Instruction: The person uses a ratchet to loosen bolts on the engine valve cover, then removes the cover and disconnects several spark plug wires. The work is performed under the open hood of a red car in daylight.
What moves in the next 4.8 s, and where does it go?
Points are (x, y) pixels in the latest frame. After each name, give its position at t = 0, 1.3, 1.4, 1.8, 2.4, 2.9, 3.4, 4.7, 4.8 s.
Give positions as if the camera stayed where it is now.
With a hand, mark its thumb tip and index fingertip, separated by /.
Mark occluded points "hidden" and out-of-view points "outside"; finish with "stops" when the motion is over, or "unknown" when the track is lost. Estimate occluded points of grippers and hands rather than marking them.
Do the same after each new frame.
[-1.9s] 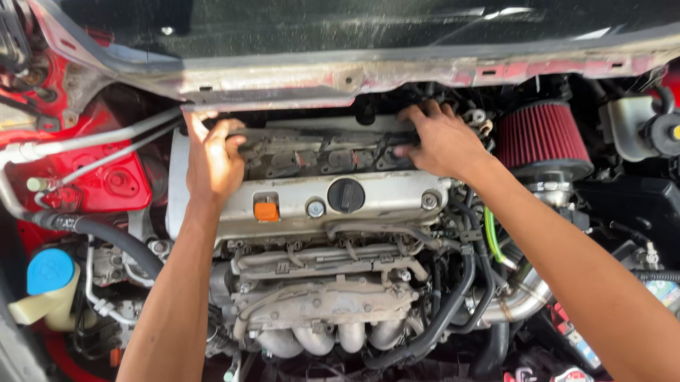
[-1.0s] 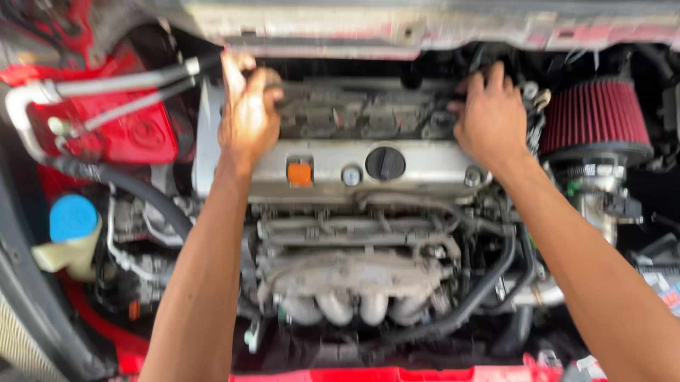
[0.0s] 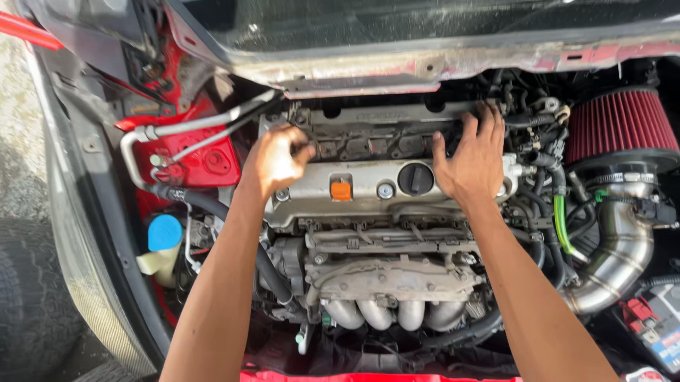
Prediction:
light gray ignition coil: hidden (309, 152) (311, 150) (304, 147) (300, 135) (300, 130) (302, 122) stops
left hand: (308, 148)/(302, 140) (295, 136)/(306, 108) (302, 133)/(298, 118) (311, 149)/(294, 144) (295, 149)/(297, 128) (293, 140)/(294, 118) (292, 140)/(295, 112) (300, 127)/(292, 114) (298, 126)/(290, 113)

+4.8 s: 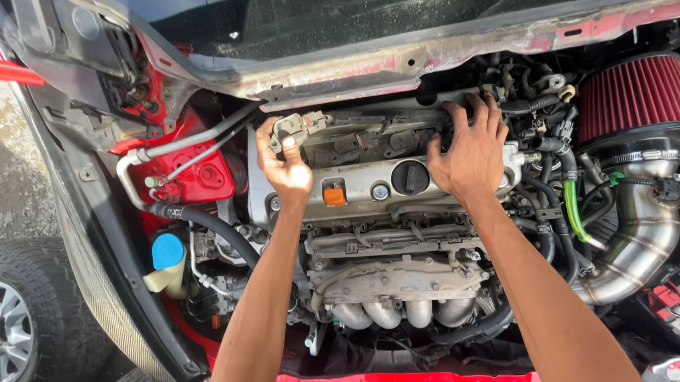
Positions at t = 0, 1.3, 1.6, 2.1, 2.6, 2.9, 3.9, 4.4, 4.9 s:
light gray ignition coil: (290, 128) (285, 124) (291, 119) (298, 118) (334, 126) (306, 154) (308, 140) stops
dark gray ignition coil: (346, 146) (346, 146) (346, 146) (346, 146) (346, 146) (346, 146) (344, 115) stops
black coil wiring harness: (388, 120) (401, 107) (400, 99) (398, 109) stops
left hand: (287, 133)/(278, 120) (299, 127)/(278, 112) (310, 126)/(284, 106) (316, 124)/(295, 103) (329, 140)/(319, 120) (286, 156)/(276, 150) (355, 118)/(343, 105) (361, 128)/(345, 106) (364, 129)/(349, 105)
right hand: (437, 140)/(449, 105) (449, 109)/(448, 96) (452, 93)/(450, 87) (436, 112)/(455, 90) (428, 126)/(452, 100) (425, 127)/(447, 101) (419, 127)/(442, 100) (416, 130)/(440, 103) (428, 129)/(442, 101)

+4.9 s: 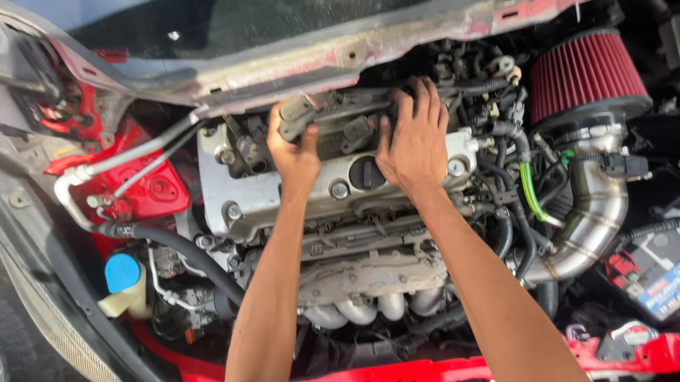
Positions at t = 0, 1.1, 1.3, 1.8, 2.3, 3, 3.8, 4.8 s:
dark gray ignition coil: (296, 112) (311, 106) (321, 102) (322, 120) (323, 135) (356, 117) hidden hidden
dark gray ignition coil: (357, 131) (357, 131) (357, 131) (357, 131) (357, 131) (355, 117) (353, 103) (351, 94)
black coil wiring harness: (356, 103) (368, 94) (371, 90) (402, 91) stops
left hand: (319, 126)/(301, 100) (332, 115)/(305, 89) (341, 111)/(313, 81) (365, 114)/(370, 70) (304, 161)/(300, 122) (363, 129)/(344, 103) (368, 110)/(342, 80) (350, 113)/(341, 74)
right hand: (385, 120)/(397, 90) (415, 112)/(417, 79) (417, 92)/(417, 70) (418, 121)/(442, 84) (410, 123)/(431, 93) (394, 131)/(427, 93) (393, 131)/(427, 94) (393, 131)/(421, 97)

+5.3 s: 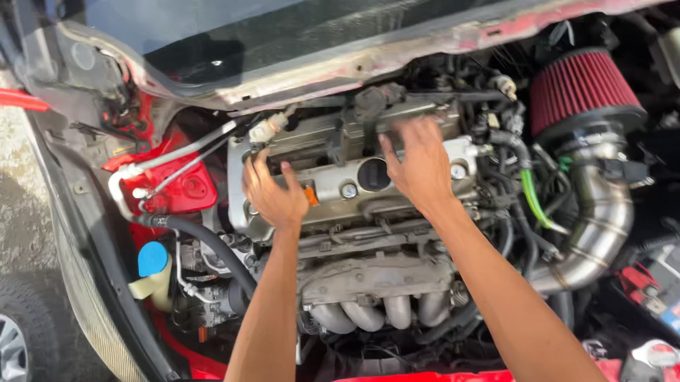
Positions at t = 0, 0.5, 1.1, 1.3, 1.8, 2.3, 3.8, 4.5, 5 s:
dark gray ignition coil: (370, 102) (389, 105) (389, 104) (385, 103) (389, 109) (384, 109) (370, 99) stops
black coil wiring harness: (406, 97) (406, 97) (406, 97) (406, 97) (406, 97) (406, 97) (434, 89) (421, 94) (421, 94)
left hand: (288, 162)/(265, 150) (317, 188)/(298, 164) (318, 190)/(302, 175) (318, 192)/(303, 178) (315, 194)/(301, 180) (313, 195)/(299, 182) (309, 193)/(293, 186) (301, 193)/(288, 185) (293, 193)/(279, 184)
right hand: (389, 138)/(403, 123) (383, 132)/(388, 123) (382, 128)/(401, 144) (380, 131)/(399, 143) (390, 143)/(392, 135) (379, 142)/(389, 142) (465, 95)/(482, 83) (599, 179)/(607, 184) (567, 91)/(633, 69)

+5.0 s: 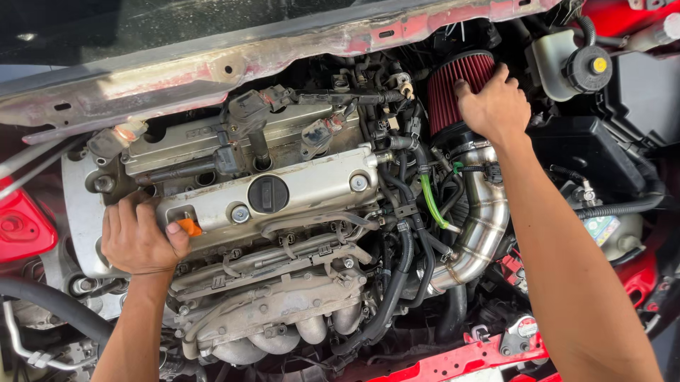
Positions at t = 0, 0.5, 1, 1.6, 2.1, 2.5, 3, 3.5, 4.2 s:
gray ignition coil: (317, 135) (317, 135) (317, 135) (317, 135) (302, 127) (301, 120) (298, 112) (304, 116) (304, 114)
left hand: (175, 214)/(156, 202) (161, 214)/(140, 205) (157, 212)/(138, 200) (251, 190)/(237, 168) (305, 132)/(274, 112) (300, 124)/(275, 108) (295, 114)/(268, 98) (303, 112)/(276, 97) (299, 147)/(281, 127)
right hand: (460, 85)/(510, 65) (441, 90)/(501, 69) (440, 86)/(499, 64) (438, 79)/(494, 67) (434, 79)/(484, 71) (432, 80)/(482, 71) (433, 83)/(484, 70) (405, 116)/(410, 102) (300, 141)/(314, 143)

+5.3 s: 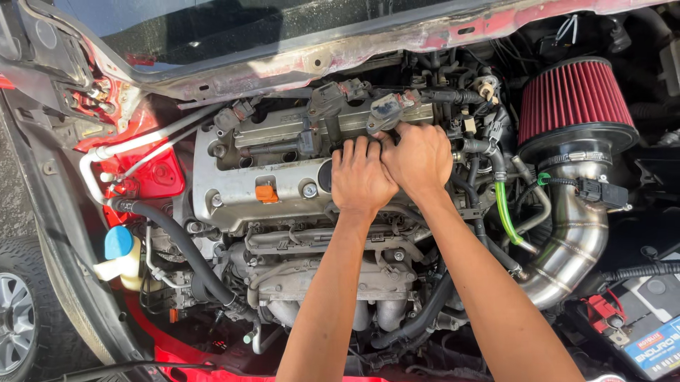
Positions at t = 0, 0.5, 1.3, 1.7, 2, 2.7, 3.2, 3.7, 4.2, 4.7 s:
gray ignition coil: (385, 109) (380, 109) (376, 108) (379, 113) (381, 114) (384, 115) (383, 120) (384, 124) stops
black coil wiring harness: (387, 91) (387, 91) (410, 95) (385, 89) stops
left hand: (383, 162)/(376, 153) (382, 132)/(367, 127) (387, 119)/(359, 106) (391, 123)/(360, 113) (393, 125)/(363, 117) (403, 126)/(365, 104) (399, 130)/(364, 117) (399, 134)/(367, 118) stops
right hand: (378, 134)/(395, 136) (382, 135)/(391, 137) (427, 107)/(428, 75) (408, 113)/(395, 96) (419, 118)/(400, 94) (427, 117)/(409, 92) (435, 116)/(414, 98) (412, 94)/(416, 88) (406, 112)/(414, 108) (409, 109)/(419, 110)

